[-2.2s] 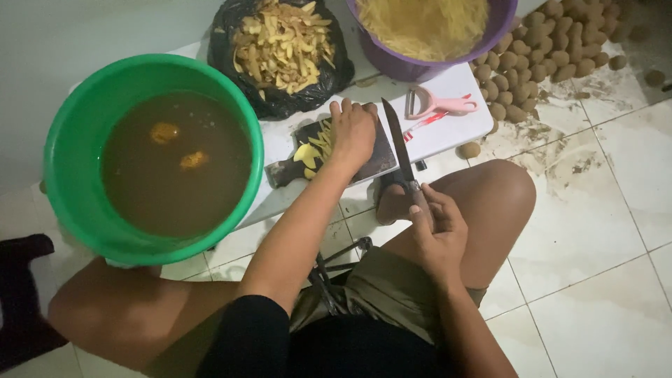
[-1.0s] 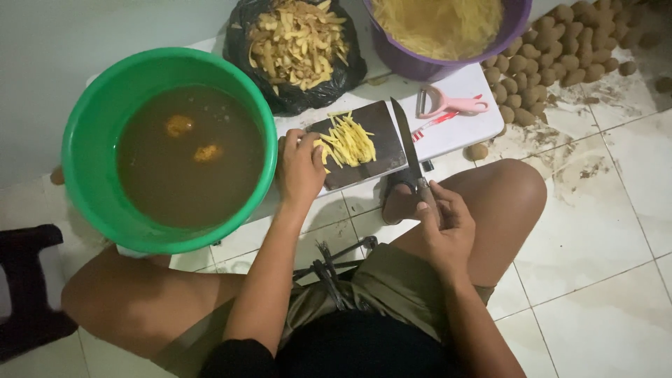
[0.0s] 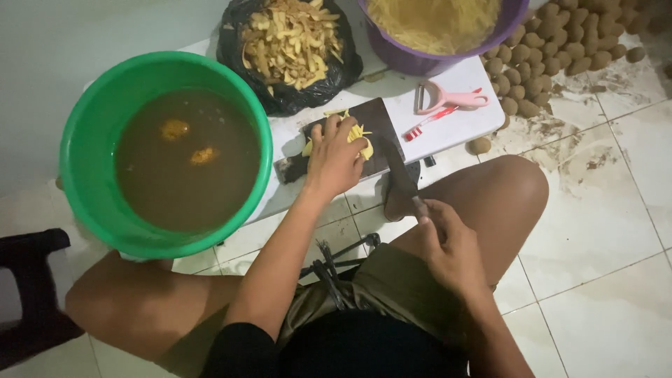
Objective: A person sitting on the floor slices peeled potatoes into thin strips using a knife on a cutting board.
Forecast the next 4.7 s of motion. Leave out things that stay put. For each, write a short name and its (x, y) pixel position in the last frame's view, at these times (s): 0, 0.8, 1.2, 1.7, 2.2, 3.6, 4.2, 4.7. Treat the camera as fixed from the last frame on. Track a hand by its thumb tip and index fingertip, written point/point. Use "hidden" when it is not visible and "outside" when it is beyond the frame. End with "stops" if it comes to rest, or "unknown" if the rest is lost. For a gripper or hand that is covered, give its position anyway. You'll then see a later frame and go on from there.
kitchen knife: (406, 184) (405, 197) (404, 187) (404, 185) (412, 183) (393, 139) (397, 142) (408, 139)
flat potato slices: (308, 149) (308, 149) (308, 149) (308, 149) (311, 149) (330, 102) (336, 105) (327, 112)
left hand: (359, 160)/(363, 147) (357, 161)/(362, 146) (374, 160)/(366, 147) (374, 153)/(369, 149) (367, 143)/(368, 140) (320, 109)/(325, 106) (327, 109)/(329, 109) (316, 118)/(324, 120)
right hand: (422, 219)/(424, 201) (424, 224)/(419, 211) (429, 224)/(423, 209) (424, 223)/(421, 207) (426, 222)/(424, 205) (423, 156)/(411, 142) (429, 165)/(419, 146) (429, 172)/(428, 148)

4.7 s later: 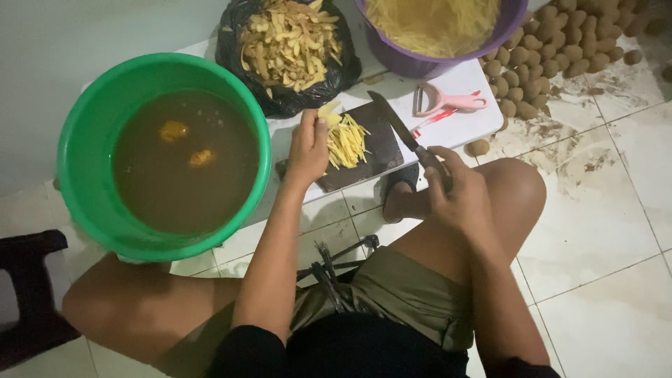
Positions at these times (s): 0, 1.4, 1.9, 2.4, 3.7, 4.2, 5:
kitchen knife: (411, 141) (357, 176) (351, 188) (348, 185) (350, 186) (363, 179) (368, 180)
flat potato slices: (329, 113) (306, 122) (304, 125) stops
left hand: (318, 120)/(326, 121) (300, 131)/(305, 119) (297, 134)/(305, 126) (296, 134)/(304, 127) (291, 134)/(297, 123) stops
right hand: (431, 174)/(430, 150) (366, 210)/(372, 186) (365, 221)/(368, 198) (366, 220)/(368, 195) (364, 219)/(366, 196) (376, 218)/(380, 192) (380, 218)/(383, 193)

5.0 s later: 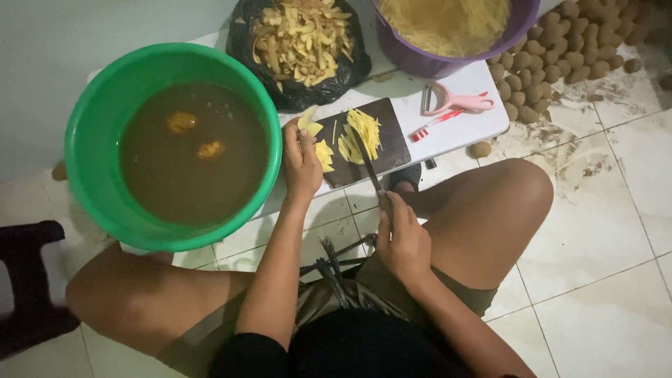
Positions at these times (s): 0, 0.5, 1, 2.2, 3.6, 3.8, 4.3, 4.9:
kitchen knife: (375, 178) (392, 171) (381, 187) (393, 196) (368, 184) (351, 186) (357, 182) (373, 176)
pile of thin potato strips: (360, 136) (360, 137) (361, 135) (363, 138) (365, 137) (364, 138) (364, 138) (377, 135)
flat potato slices: (309, 123) (310, 122) (310, 123) (351, 133) (317, 121) (313, 125) (322, 130) (325, 130)
left hand: (300, 132)/(304, 121) (301, 133)/(304, 122) (302, 133)/(304, 123) (344, 137)/(353, 133) (307, 126)/(317, 119) (307, 130)/(312, 119) (314, 134)/(320, 127) (315, 131)/(322, 125)
right hand: (386, 217)/(389, 191) (401, 211)/(408, 189) (400, 224)/(400, 205) (402, 227)/(406, 204) (381, 217)/(384, 194) (362, 213)/(364, 189) (367, 213)/(372, 190) (379, 208)/(386, 185)

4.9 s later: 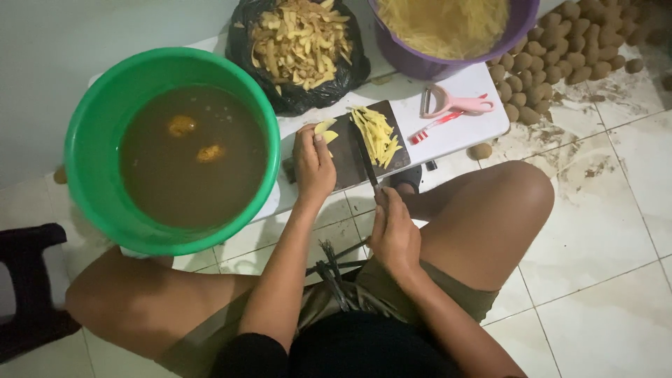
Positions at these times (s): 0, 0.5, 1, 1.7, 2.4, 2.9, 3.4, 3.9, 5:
kitchen knife: (373, 177) (375, 176) (376, 172) (358, 200) (375, 177) (371, 194) (367, 188) (369, 185) (366, 190)
flat potato slices: (326, 131) (331, 132) (329, 129) (308, 111) (328, 130) (319, 141) (322, 143) (318, 150) (324, 149)
small bunch of potato offcuts: (325, 157) (325, 157) (325, 157) (325, 157) (340, 134) stops
left hand: (316, 133)/(322, 127) (323, 133)/(326, 136) (323, 134)/(325, 131) (304, 121)/(312, 119) (321, 138)/(321, 133) (312, 150)/(312, 148) (315, 150)/(314, 149) (326, 138)/(327, 137) (319, 161)/(320, 147)
right hand: (379, 209)/(386, 187) (384, 209)/(389, 189) (388, 208)/(391, 187) (378, 224)/(377, 207) (388, 205)/(390, 189) (389, 219)/(390, 205) (381, 213)/(384, 198) (387, 212)/(389, 199) (381, 216)/(385, 201)

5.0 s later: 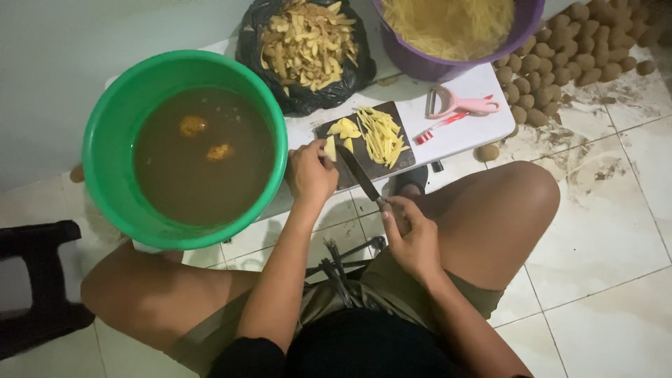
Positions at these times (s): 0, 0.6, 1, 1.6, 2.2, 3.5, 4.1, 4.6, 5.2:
kitchen knife: (371, 190) (368, 194) (381, 194) (362, 198) (359, 200) (356, 202) (354, 199) (356, 201) (362, 200)
flat potato slices: (330, 149) (329, 149) (337, 163) (329, 161) (334, 162) (333, 155) stops
left hand: (325, 161)/(326, 147) (326, 152)/(327, 140) (335, 162)/(333, 159) (329, 159)/(329, 156) (330, 171)/(333, 167) (334, 171)/(334, 161) (334, 169)/(334, 161) (333, 167)/(334, 162) (333, 170)/(335, 169)
right hand: (386, 216)/(390, 201) (386, 215)/(385, 203) (399, 220)/(401, 203) (377, 231)/(382, 208) (371, 237)/(375, 217) (365, 234)/(368, 222) (359, 231)/(362, 220) (363, 235)/(368, 223) (369, 238)/(373, 223)

